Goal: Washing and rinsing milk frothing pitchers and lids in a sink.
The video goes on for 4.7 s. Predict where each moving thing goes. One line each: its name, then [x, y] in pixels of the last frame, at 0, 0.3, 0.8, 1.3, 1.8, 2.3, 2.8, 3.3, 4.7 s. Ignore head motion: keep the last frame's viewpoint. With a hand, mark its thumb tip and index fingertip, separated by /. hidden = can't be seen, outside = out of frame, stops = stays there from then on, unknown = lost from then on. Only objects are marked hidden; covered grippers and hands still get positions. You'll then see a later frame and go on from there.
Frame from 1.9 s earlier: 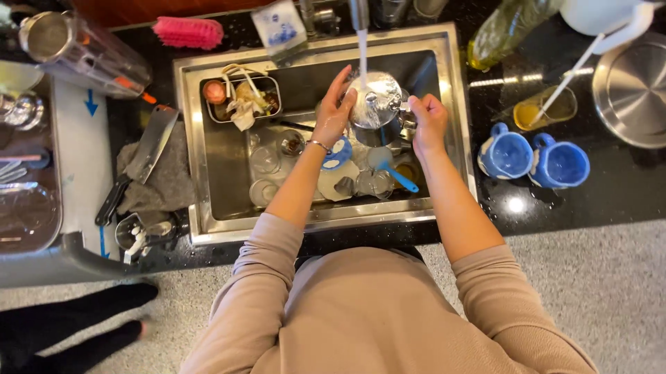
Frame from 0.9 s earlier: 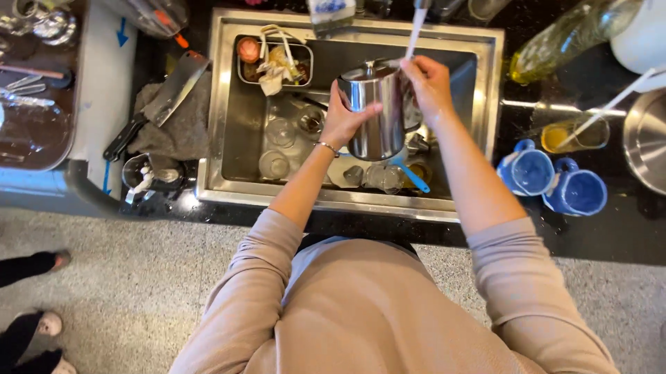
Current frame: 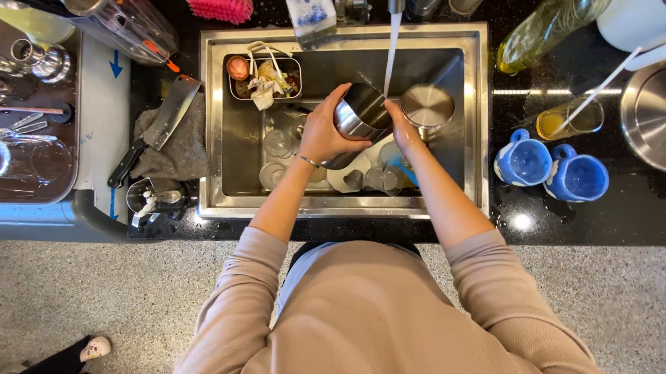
stainless steel pitcher with hinged lid: [356, 123] [359, 113] [408, 96] [398, 99] [343, 101] [306, 105] [364, 106] [416, 91] [271, 158]
left hand: [368, 144]/[347, 85] [349, 133]/[323, 98] [382, 85]/[379, 64] [360, 86]/[363, 85] [314, 111]/[289, 81] [299, 119]/[249, 93] [340, 72]/[340, 90] [414, 68]/[396, 41] [252, 186]/[237, 166]
right hand: [390, 101]/[382, 100] [380, 93]/[381, 92] [424, 97]/[433, 85] [444, 92]/[441, 86] [384, 106]/[362, 115] [366, 65]/[364, 83] [383, 97]/[380, 97] [442, 95]/[425, 91] [283, 143]/[285, 139]

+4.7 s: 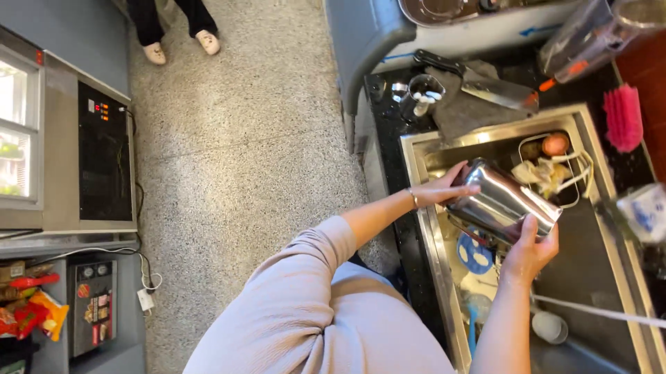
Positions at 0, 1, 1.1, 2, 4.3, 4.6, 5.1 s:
stainless steel pitcher with hinged lid: [502, 203] [498, 188] [496, 187] [557, 273] [533, 223] [542, 240] [581, 256]
left hand: [474, 192]/[465, 163] [469, 172]/[461, 154] [469, 172]/[461, 154] [588, 276]/[566, 237] [503, 186]/[515, 177] [525, 190]/[524, 217] [574, 231]/[570, 230]
right hand: [532, 216]/[532, 215] [567, 254]/[590, 239] [563, 253]/[587, 240] [566, 314]/[555, 292] [562, 259]/[577, 250] [543, 266]/[582, 266] [625, 283]/[608, 272]

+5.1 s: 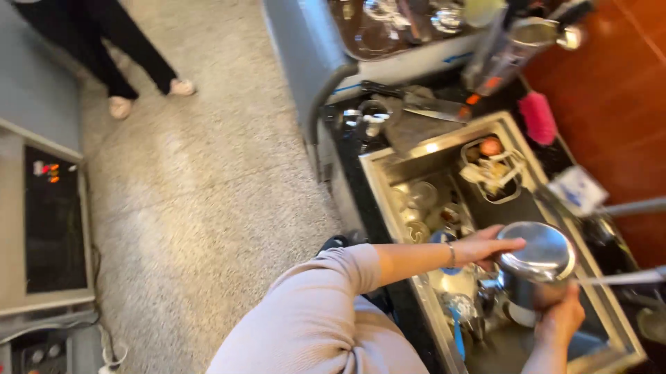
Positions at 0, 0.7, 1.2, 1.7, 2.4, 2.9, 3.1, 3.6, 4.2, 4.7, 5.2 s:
stainless steel pitcher with hinged lid: [536, 265] [572, 301] [578, 294] [511, 257] [538, 293] [571, 308] [567, 295] [519, 263] [577, 320] [561, 259] [562, 281]
left hand: [523, 242]/[521, 242] [625, 289]/[585, 277] [583, 292]/[587, 245] [496, 253]/[503, 207] [570, 287]/[562, 261] [601, 329]/[650, 327] [580, 304]/[644, 302] [513, 266]/[575, 247] [638, 321]/[634, 307] [561, 273]/[554, 225] [561, 252]/[560, 242]
right hand: [578, 285]/[564, 278] [568, 330]/[551, 303] [582, 334]/[605, 333] [554, 271]/[538, 270] [522, 324]/[506, 313] [588, 338]/[562, 316] [598, 313]/[583, 301] [555, 240]/[537, 257] [605, 371]/[567, 367] [620, 285]/[594, 273] [598, 312]/[573, 329]

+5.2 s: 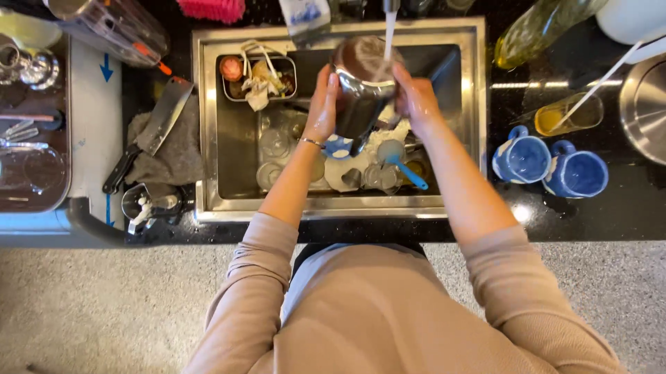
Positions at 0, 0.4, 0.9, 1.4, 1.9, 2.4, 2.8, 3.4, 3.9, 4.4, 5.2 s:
stainless steel pitcher with hinged lid: [363, 85] [402, 72] [425, 68] [444, 58] [434, 49] [385, 81] [350, 96] [333, 122] [323, 121] [309, 113] [300, 114]
left hand: [334, 78]/[329, 64] [394, 23]/[388, 5] outside outside [391, 138]/[380, 109] [350, 156]/[339, 158] [322, 174]/[317, 169] [314, 192]/[309, 195] [319, 189]/[312, 196] [321, 187]/[310, 189] [321, 184]/[308, 180]
right hand: [399, 69]/[409, 95] [425, 88]/[419, 104] [442, 91]/[435, 105] [448, 94]/[443, 91] [447, 78]/[445, 91] [429, 109]/[418, 115] [380, 122]/[385, 138] [369, 140]/[371, 154] [359, 141]/[362, 151] [352, 125]/[354, 136] [342, 125]/[347, 135]

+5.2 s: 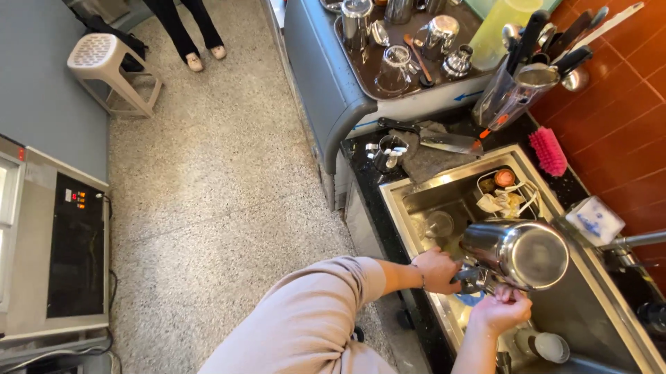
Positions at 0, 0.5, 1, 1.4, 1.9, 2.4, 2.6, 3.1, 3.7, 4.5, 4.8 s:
stainless steel pitcher with hinged lid: [517, 253] [521, 261] [570, 310] outside outside [587, 347] [565, 318] [500, 249] [482, 243] [495, 251] [496, 241]
metal faucet handle: [622, 261] [622, 261] [622, 261] [622, 261] outside [626, 268] stops
left hand: [459, 288]/[452, 274] [459, 286]/[453, 274] [499, 270]/[486, 273] [644, 284]/[638, 277] [653, 306]/outside [655, 296]/[599, 304] [570, 268]/[546, 280] [468, 219]/[475, 238] [436, 215]/[443, 222] [450, 217]/[456, 224] [449, 217]/[461, 230]
right hand: [522, 293]/[515, 301] [527, 300]/[520, 309] [580, 370]/[562, 365] outside outside outside/[584, 373] [582, 364]/[560, 349] [542, 279]/[523, 281] [519, 249]/[522, 243] [548, 256]/[534, 251] [549, 263]/[540, 247]

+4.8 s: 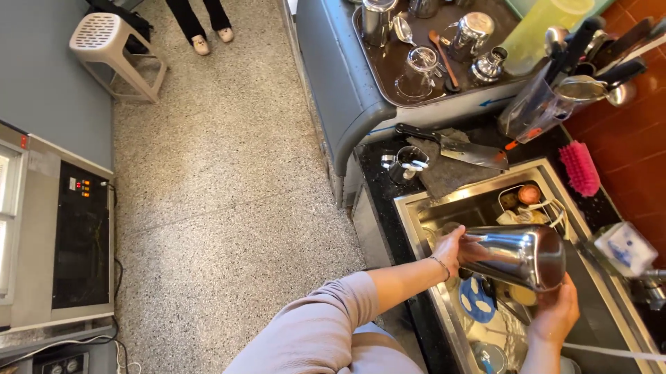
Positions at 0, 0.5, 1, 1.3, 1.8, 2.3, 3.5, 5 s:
stainless steel pitcher with hinged lid: [513, 257] [518, 255] [547, 295] [567, 358] outside outside [607, 353] [564, 314]
metal faucet handle: [652, 294] [652, 294] [652, 294] [652, 294] [652, 294] [652, 294] outside [663, 286]
left hand: [464, 227]/[476, 241] [460, 223]/[470, 238] [498, 248]/[506, 266] [557, 299]/[546, 308] outside [649, 338]/[631, 339] outside/[664, 273] [480, 292]/[480, 287]
right hand: [570, 286]/[560, 268] [579, 295]/[552, 281] [614, 325]/[583, 305] outside outside outside [603, 371]/outside outside/[546, 369]

